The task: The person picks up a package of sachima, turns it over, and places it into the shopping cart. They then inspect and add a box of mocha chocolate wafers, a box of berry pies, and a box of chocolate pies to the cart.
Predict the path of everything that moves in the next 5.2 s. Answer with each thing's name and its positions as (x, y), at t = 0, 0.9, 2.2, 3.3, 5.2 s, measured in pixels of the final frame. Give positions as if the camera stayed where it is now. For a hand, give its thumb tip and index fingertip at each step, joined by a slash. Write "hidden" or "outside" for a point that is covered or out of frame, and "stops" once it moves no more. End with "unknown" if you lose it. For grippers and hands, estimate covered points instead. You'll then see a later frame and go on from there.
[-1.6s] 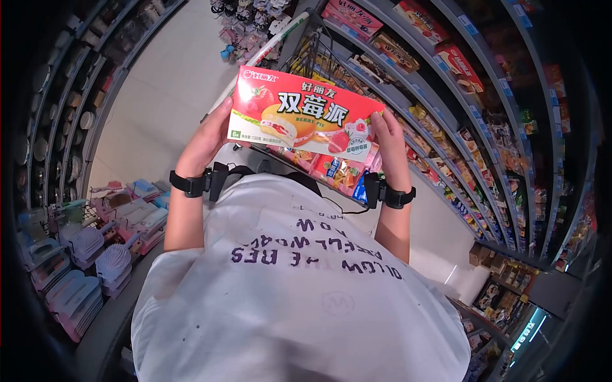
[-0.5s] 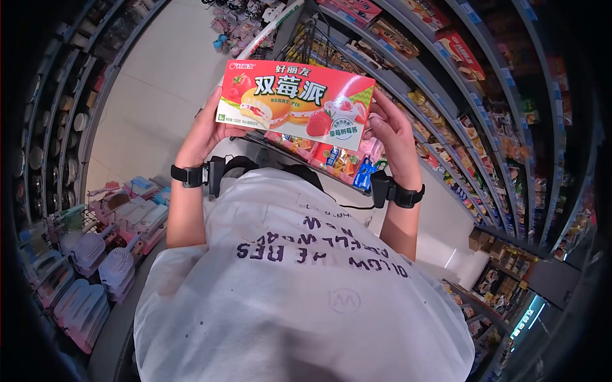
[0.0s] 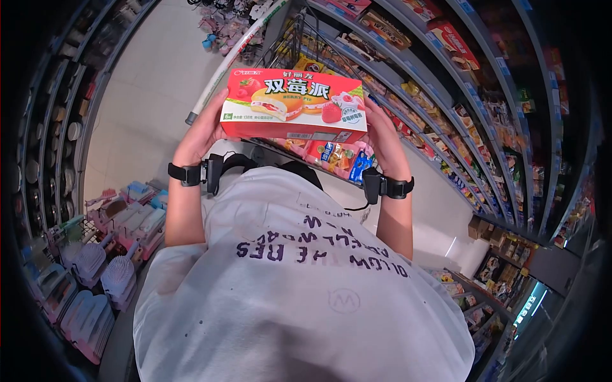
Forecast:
pink-red berry pie box: (295, 103) (347, 138) (375, 120) stops
wire shopping cart: (292, 69) (292, 69) (292, 69) (348, 96) (311, 105)
left hand: (222, 86)/(241, 96) (327, 166)/(345, 149) (364, 154)/(371, 132) (270, 77)/(272, 67) unknown
right hand: (366, 110)/(358, 99) (369, 145)/(341, 141) (375, 135)/(373, 131) (358, 162)/(359, 161) unknown

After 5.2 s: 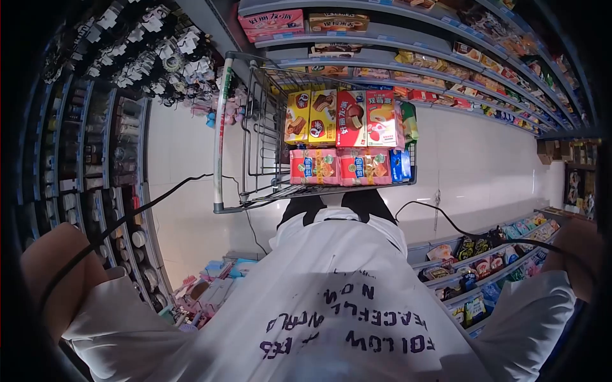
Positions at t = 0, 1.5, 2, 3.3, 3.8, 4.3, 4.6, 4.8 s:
red and cream Chocopai chocolate pie box: hidden outside (392, 74) (500, 183) (504, 191) (496, 195) (500, 198) (504, 197)

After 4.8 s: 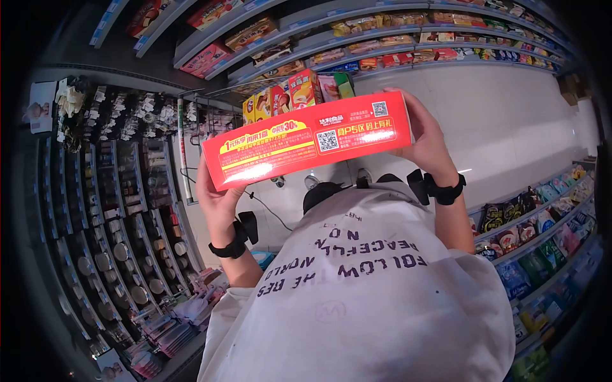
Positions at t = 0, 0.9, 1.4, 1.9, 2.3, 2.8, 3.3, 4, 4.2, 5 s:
red and cream Chocopai chocolate pie box: (308, 139) (316, 155) (341, 150) (349, 167) (340, 166) (319, 159) (305, 162) (255, 169) (247, 183) (190, 170)
left hand: (250, 178)/(215, 141) (288, 208)/(257, 148) (309, 226)/(303, 176) (312, 235)/(314, 191) (309, 227)/(309, 185) (293, 196)/(267, 154) (309, 201)/(260, 149) (203, 188)/(226, 171) (216, 190)/(239, 175) (180, 196)/(212, 190)
right hand: (381, 150)/(386, 89) (363, 130)/(345, 135) (355, 138)/(341, 146) (356, 142)/(343, 145) (348, 138)/(336, 148) (351, 130)/(339, 142) (336, 133)/(326, 143) (292, 160)/(294, 152) (258, 180)/(266, 166) (177, 182)/(170, 155)

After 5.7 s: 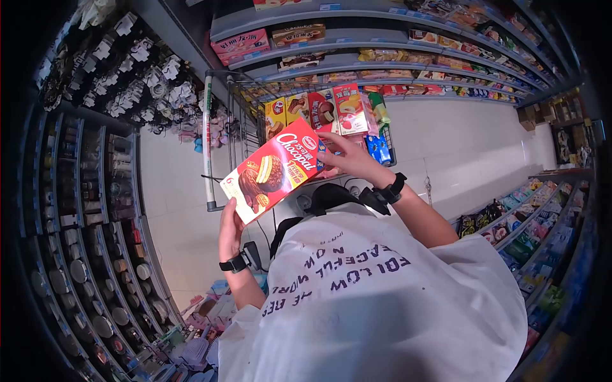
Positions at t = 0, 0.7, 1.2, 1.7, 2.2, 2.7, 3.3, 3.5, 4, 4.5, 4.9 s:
red and cream Chocopai chocolate pie box: (274, 170) (284, 160) (307, 152) (350, 198) (362, 146) (349, 140) (344, 139) (345, 140) (347, 137) (361, 121) (387, 114)
left hand: (230, 198)/(243, 196) (254, 200)/(253, 178) (257, 154)/(242, 134) (305, 172)/(301, 168) (361, 133)/(346, 122) (378, 133)/(368, 120) (379, 108)/(367, 90) (378, 105)/(365, 93) (361, 120)/(352, 106) (205, 140)/(185, 136) (220, 152)/(197, 150)
right hand: (319, 157)/(319, 136) (345, 119)/(321, 126) (353, 139)/(351, 125) (375, 168)/(375, 168) (382, 125)/(382, 123) (379, 120)/(379, 115) (377, 117)/(381, 105) (374, 119)/(380, 104) (369, 116)/(375, 103) (367, 123)/(375, 109) (376, 147)/(383, 135)

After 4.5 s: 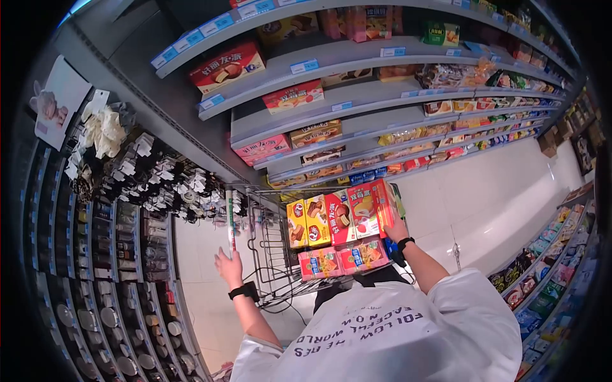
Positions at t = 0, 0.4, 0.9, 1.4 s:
red and cream Chocopai chocolate pie box: (385, 205) (410, 195) stops
wire shopping cart: (318, 241) (324, 242) (340, 235) (361, 227)
left hand: (236, 253)/(218, 247) (250, 262)/(230, 258) (273, 264)/(247, 257) (302, 298)/(284, 276)
right hand: (385, 226)/(393, 210) (393, 250)/(401, 234) (393, 257)/(397, 251) (421, 259)/(418, 257)

